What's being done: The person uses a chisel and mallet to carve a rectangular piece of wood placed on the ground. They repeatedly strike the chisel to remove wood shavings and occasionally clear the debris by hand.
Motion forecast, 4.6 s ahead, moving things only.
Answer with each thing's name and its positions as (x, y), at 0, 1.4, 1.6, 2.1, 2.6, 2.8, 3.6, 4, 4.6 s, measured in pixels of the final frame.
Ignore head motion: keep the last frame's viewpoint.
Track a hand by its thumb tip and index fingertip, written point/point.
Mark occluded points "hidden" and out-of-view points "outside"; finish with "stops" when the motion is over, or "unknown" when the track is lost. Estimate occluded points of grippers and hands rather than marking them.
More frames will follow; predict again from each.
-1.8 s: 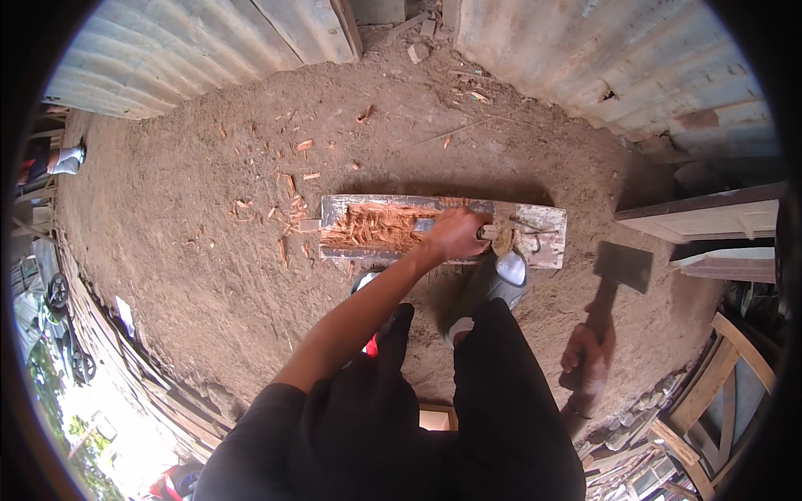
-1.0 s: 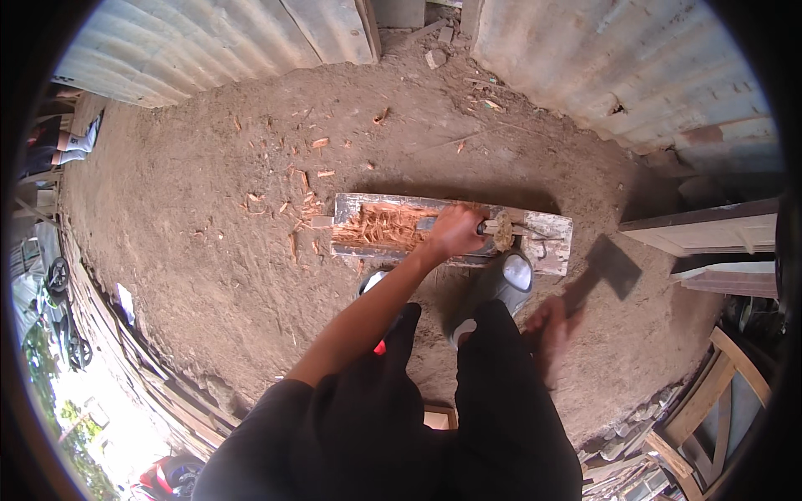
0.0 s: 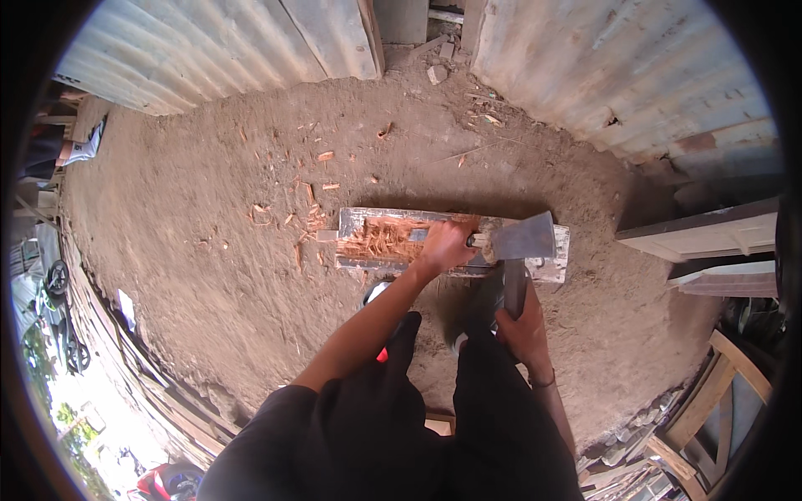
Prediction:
chisel with frayed wooden handle: (457, 238) (480, 257) (476, 260) (478, 252) (475, 261) (475, 256) stops
hatchet with dark wooden handle: (515, 267) (607, 291) (593, 293) (521, 296) (535, 293) (580, 296) (580, 289) (572, 280) (533, 284)
left hand: (471, 247)/(473, 232) (492, 272)/(497, 253) (489, 276)/(496, 257) (485, 262)/(490, 242) (487, 274)/(495, 257) (483, 265)/(491, 247) (480, 258)/(482, 244) stops
right hand: (519, 298)/(530, 277) (577, 327)/(588, 303) (568, 328)/(579, 305) (518, 338)/(524, 316) (530, 325)/(545, 308) (540, 327)/(557, 308) (549, 318)/(563, 300) (548, 316)/(559, 292) (528, 314)/(541, 289)

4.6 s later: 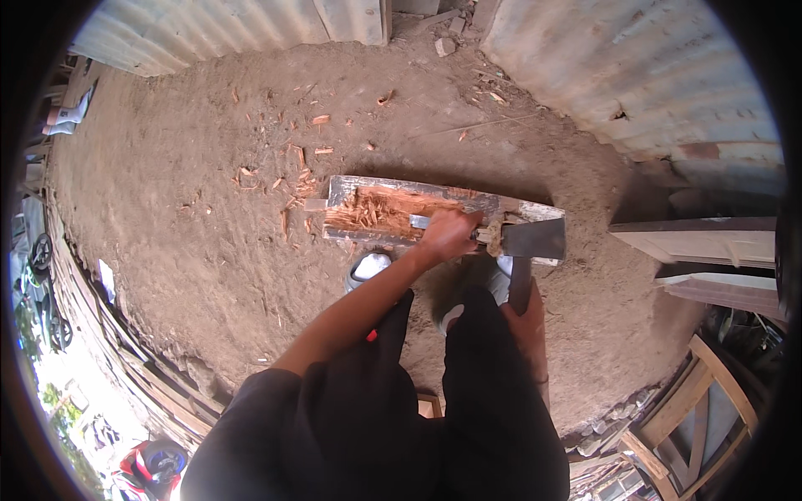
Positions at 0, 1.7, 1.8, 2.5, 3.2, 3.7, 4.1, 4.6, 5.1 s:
chisel with frayed wooden handle: (459, 230) (443, 236) (441, 239) (451, 235) (456, 240) (457, 230) (460, 223) (451, 227) (451, 230)
hatchet with dark wooden handle: (523, 266) (548, 312) (548, 310) (533, 265) (552, 274) (545, 267) (549, 263) (522, 259) (550, 268)
left hand: (466, 239)/(468, 225) (452, 250)/(455, 242) (452, 251)/(455, 242) (467, 249)/(465, 235) (467, 254)/(474, 239) (472, 237)/(469, 226) (472, 230)/(468, 222) (466, 236)/(462, 225) (468, 245)/(460, 233)
right hand: (516, 296)/(530, 271) (525, 346)/(537, 326) (527, 344)/(539, 324) (509, 298)/(521, 281) (511, 302)/(526, 280) (526, 298)/(536, 281) (523, 288)/(539, 272) (514, 301)/(520, 280) (538, 306)/(543, 288)

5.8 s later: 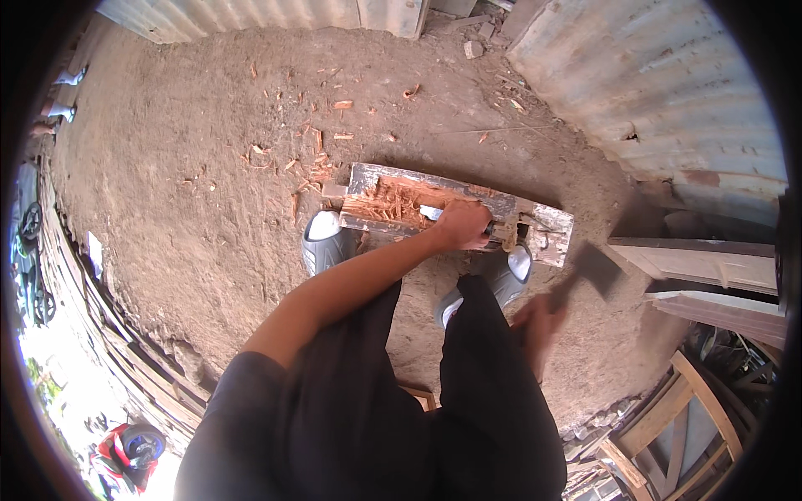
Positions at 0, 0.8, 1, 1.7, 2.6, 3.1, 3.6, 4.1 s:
chisel with frayed wooden handle: (470, 223) (481, 247) (476, 237) (460, 218) (449, 241) (340, 199) (309, 206) (365, 199)
hatchet with dark wooden handle: (573, 283) (602, 305) (589, 299) (527, 260) (547, 314) (538, 311) (534, 310) (531, 309)
left hand: (477, 234)/(473, 225) (491, 265)/(502, 253) (484, 249)/(491, 235) (468, 231)/(464, 216) (465, 255)/(476, 241) (368, 197)/(361, 203) (328, 195)/(325, 208) (394, 191)/(370, 194)
right hand: (534, 300)/(542, 286) (577, 326)/(584, 311) (565, 325)/(571, 308) (521, 294)/(534, 273) (522, 344)/(531, 329) (519, 342)/(524, 328) (516, 342)/(517, 329) (513, 343)/(517, 328)

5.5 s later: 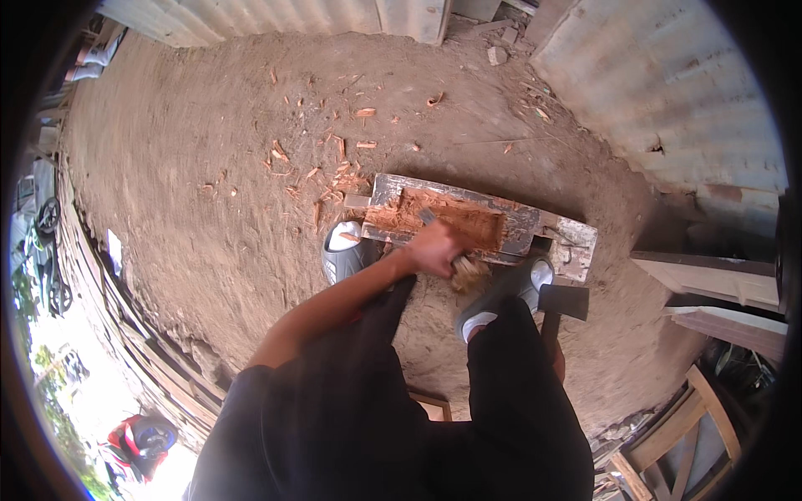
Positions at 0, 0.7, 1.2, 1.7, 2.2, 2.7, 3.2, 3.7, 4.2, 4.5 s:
chisel with frayed wooden handle: (446, 247) (427, 228) (433, 229) (445, 217) (456, 222) (452, 217) (409, 190) (413, 185) (419, 185) (409, 187)
hatchet with dark wooden handle: (553, 319) (602, 316) (556, 293) (585, 295) (597, 291) (580, 295) (543, 269) (551, 221) (451, 140) (422, 170)
left hand: (457, 264)/(463, 253) (451, 250)/(455, 235) (455, 248)/(451, 235) (469, 236)/(455, 221) (479, 246)/(477, 225) (470, 229)/(473, 210) (425, 184)/(435, 178) (437, 185)/(438, 170) (445, 187)/(447, 165) (439, 182)/(434, 158)
right hand: (537, 348)/(540, 337) (564, 328)/(574, 320) (518, 303)/(528, 297) (530, 297)/(543, 289) (536, 299)/(554, 284) (529, 309)/(547, 285) (492, 286)/(502, 272) (496, 240)/(500, 244) (408, 188)/(431, 164) (427, 202)/(453, 192)

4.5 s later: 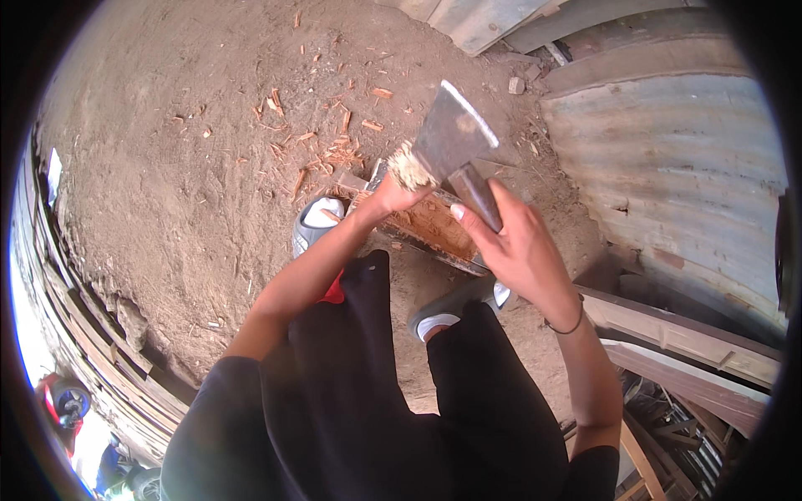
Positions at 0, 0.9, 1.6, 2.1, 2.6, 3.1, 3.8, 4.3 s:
chisel with frayed wooden handle: (406, 179) (395, 171) (387, 160) (395, 175) (407, 170) (409, 174) (376, 191) (377, 189)
hatchet with dark wooden handle: (465, 178) (496, 172) (524, 205) (474, 194) (489, 163) (533, 180) (478, 200) (553, 220)
left hand: (439, 183)/(440, 159) (409, 179)/(415, 172) (406, 157)/(401, 167) (426, 182)/(427, 168) (440, 180)/(442, 162) (434, 183)/(432, 171) (402, 203)/(395, 201) (410, 201)/(405, 192)
right hand: (466, 210)/(484, 206) (485, 211)/(495, 208) (513, 225)/(500, 234) (484, 222)/(495, 219) (490, 202)/(504, 192) (512, 212)/(514, 214) (481, 237)/(495, 218) (544, 238)/(527, 251)

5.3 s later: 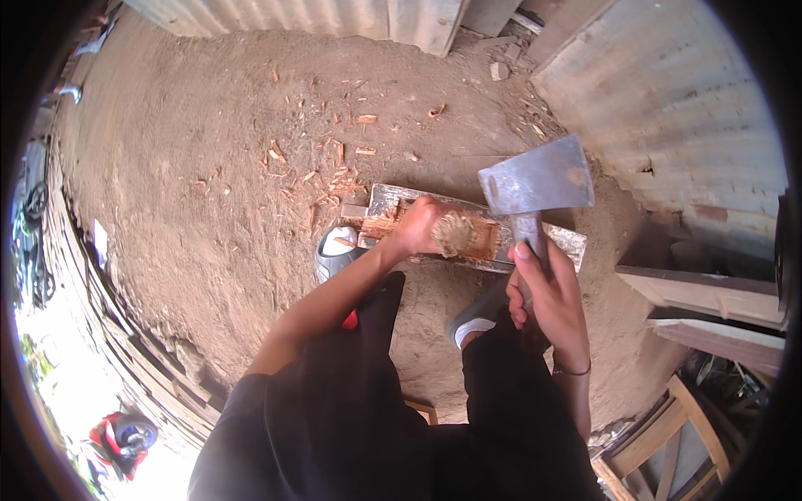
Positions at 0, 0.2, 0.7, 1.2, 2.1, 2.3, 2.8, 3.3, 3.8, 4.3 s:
chisel with frayed wooden handle: (432, 224) (403, 218) (395, 178) (403, 184) (397, 200) (384, 209) (410, 221) (406, 169) (406, 181) (448, 234)
hatchet with dark wooden handle: (528, 220) (525, 223) (473, 160) (406, 119) (408, 190) (463, 203) (558, 266) (567, 286) (566, 285) (561, 282)
left hand: (455, 249)/(464, 220) (411, 197)/(425, 203) (408, 180)/(409, 184) (432, 183)/(432, 181) (429, 195)/(430, 189) (415, 215)/(418, 214) (436, 233)/(436, 226) (434, 158)/(423, 165) (431, 167)/(417, 186) (457, 253)/(455, 236)
right hand: (517, 245)/(508, 251) (515, 244)/(507, 255) (436, 206)/(444, 194) (400, 156)/(422, 148) (420, 218)/(441, 191) (464, 236)/(480, 226) (555, 281)/(544, 293) (566, 297)/(546, 310) (566, 294)/(547, 308) (548, 299)/(544, 301)

